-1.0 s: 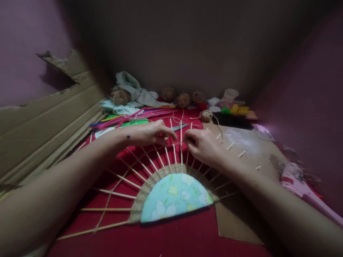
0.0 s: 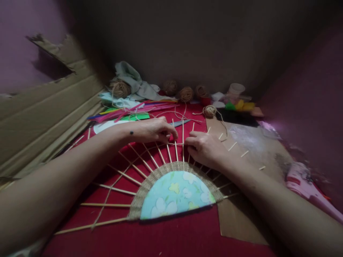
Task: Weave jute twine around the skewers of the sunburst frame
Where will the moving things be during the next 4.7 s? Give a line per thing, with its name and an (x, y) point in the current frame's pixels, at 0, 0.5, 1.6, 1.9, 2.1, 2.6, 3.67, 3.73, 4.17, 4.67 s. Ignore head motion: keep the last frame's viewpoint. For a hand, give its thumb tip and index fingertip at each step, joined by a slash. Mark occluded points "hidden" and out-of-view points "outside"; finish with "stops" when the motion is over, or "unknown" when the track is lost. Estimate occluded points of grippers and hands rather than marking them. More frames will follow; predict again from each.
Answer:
jute twine strand: (182, 144) (180, 144) (199, 144) (199, 142) (199, 142) (199, 142) (202, 142) (201, 142) stops
left hand: (169, 142)/(176, 141) (170, 143)/(173, 141) (177, 151)/(181, 151) (179, 145)/(183, 147) (176, 141)/(184, 143) (179, 141)/(171, 143) (173, 137)/(170, 142) (173, 136)/(171, 141) (173, 136)/(176, 139) (172, 136)/(164, 146)
right hand: (189, 145)/(189, 151) (191, 148)/(188, 150) (218, 141)/(206, 138) (218, 144)/(210, 144) (217, 143)/(209, 144) (219, 144)/(211, 142) (221, 144)/(211, 142) (220, 144)/(211, 141) (219, 145)/(211, 142) (250, 144)/(236, 137)

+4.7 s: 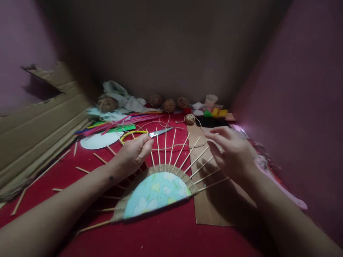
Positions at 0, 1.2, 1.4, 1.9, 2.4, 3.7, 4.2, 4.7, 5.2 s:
pink hot glue gun: (270, 173) (225, 160) (205, 154) (205, 155) (203, 155) (211, 155) (228, 165) (229, 167) (230, 168)
left hand: (152, 143)/(146, 152) (153, 145)/(156, 146) (153, 148)/(157, 150) stops
right hand: (213, 143)/(204, 139) (223, 175)/(214, 166) (203, 164)/(198, 165) (202, 163)/(196, 160) (200, 163)/(192, 158) (208, 165)/(201, 158) (223, 174)/(213, 159) unknown

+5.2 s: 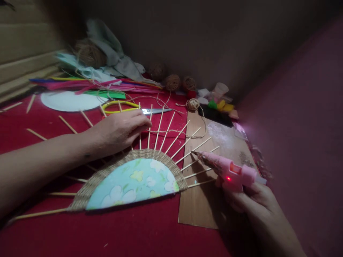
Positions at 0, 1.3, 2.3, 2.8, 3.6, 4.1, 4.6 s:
sunburst skewer frame with floral half-circle: (136, 166) (135, 166) (136, 166) (135, 164) (138, 165) (142, 162) (140, 162)
pink hot glue gun: (233, 172) (232, 171) (238, 172) (262, 179) (269, 184) (274, 188) (274, 188)
left hand: (147, 128)/(149, 130) (147, 127)/(150, 129) (146, 127)/(149, 129) (146, 127)/(149, 129) (140, 114)/(125, 123) (154, 125)/(154, 127) (164, 136)/(151, 133)
right hand: (225, 182)/(213, 162) (225, 181)/(216, 158) (228, 181)/(218, 157) (257, 191)/(259, 171) (205, 144)/(195, 138) (184, 132)/(179, 134) (183, 130)/(179, 130)

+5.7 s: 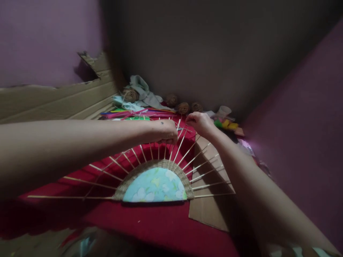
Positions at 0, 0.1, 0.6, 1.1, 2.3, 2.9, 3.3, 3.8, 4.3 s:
jute twine strand: (183, 131) (183, 132) (188, 139) (189, 151) (194, 158) (194, 158) (197, 161) stops
left hand: (176, 145)/(172, 143) (176, 145)/(171, 143) (175, 145)/(171, 142) (173, 147)/(169, 146) (178, 151)/(186, 151) (181, 155)/(188, 157) (180, 157)/(188, 158) (178, 157)/(188, 158) (186, 147)/(190, 149)
right hand: (188, 123)/(185, 124) (189, 123)/(186, 123) (208, 131)/(205, 135) (210, 152)/(205, 156) (204, 160)/(200, 164) (205, 161)/(202, 166) (209, 162)/(204, 166) (212, 173)/(207, 177) (213, 169)/(209, 171)

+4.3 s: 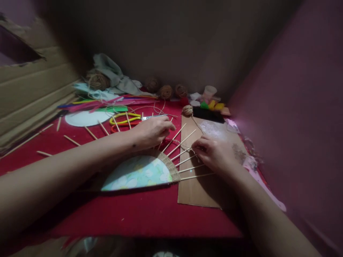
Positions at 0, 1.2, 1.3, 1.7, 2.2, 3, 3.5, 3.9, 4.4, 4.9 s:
sunburst skewer frame with floral half-circle: (138, 160) (137, 158) (136, 158) (132, 159) (131, 153) (127, 153) (129, 153) (130, 154) stops
jute twine strand: (182, 146) (189, 135) (189, 133) (189, 134) (187, 137) (175, 134) (173, 140) (174, 141) stops
left hand: (168, 132)/(173, 133) (174, 136)/(170, 136) (173, 135)/(169, 136) (170, 133)/(165, 135) (167, 129)/(163, 129) (163, 128)/(158, 130) (164, 131)/(160, 133) (165, 132)/(161, 133) (165, 135)/(161, 135) (165, 136)/(162, 136)
right hand: (196, 148)/(193, 151) (206, 132)/(201, 134) (206, 123)/(202, 125) (211, 123)/(205, 124) (207, 142)/(202, 142) (187, 137)/(185, 141) (182, 145)/(180, 147) (183, 146)/(181, 150) (184, 150)/(180, 154) (185, 151)/(178, 151)

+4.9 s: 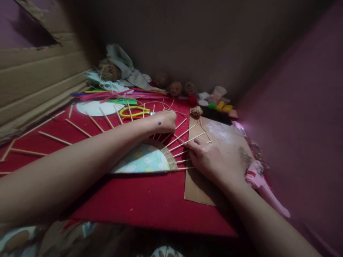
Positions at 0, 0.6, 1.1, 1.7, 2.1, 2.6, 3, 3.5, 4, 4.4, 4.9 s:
pink hot glue gun: (258, 178) (258, 178) (258, 178) (258, 178) (258, 178) (258, 178) (263, 177) (262, 182) (252, 191) (235, 181) (232, 181)
jute twine strand: (180, 140) (185, 143) (188, 145) (189, 147) (197, 148) (199, 147) (201, 153) (202, 153) (200, 152) (198, 151) (197, 151)
left hand: (173, 132)/(169, 132) (183, 140)/(183, 140) (184, 140)/(179, 141) (184, 141)/(179, 142) (184, 141)/(179, 143) (186, 141)/(182, 141) (186, 139)/(182, 140) (185, 141)/(180, 143) (181, 136)/(177, 135) (180, 135)/(175, 136) (179, 135)/(173, 135)
right hand: (192, 149)/(185, 149) (194, 151)/(184, 146) (196, 149)/(192, 151) (198, 149)/(194, 150) (213, 144)/(208, 144) (218, 138)/(210, 135) (256, 162)/(250, 154) (263, 194)/(261, 176) (240, 205)/(231, 176) (226, 195)/(218, 166) (223, 194)/(216, 167)

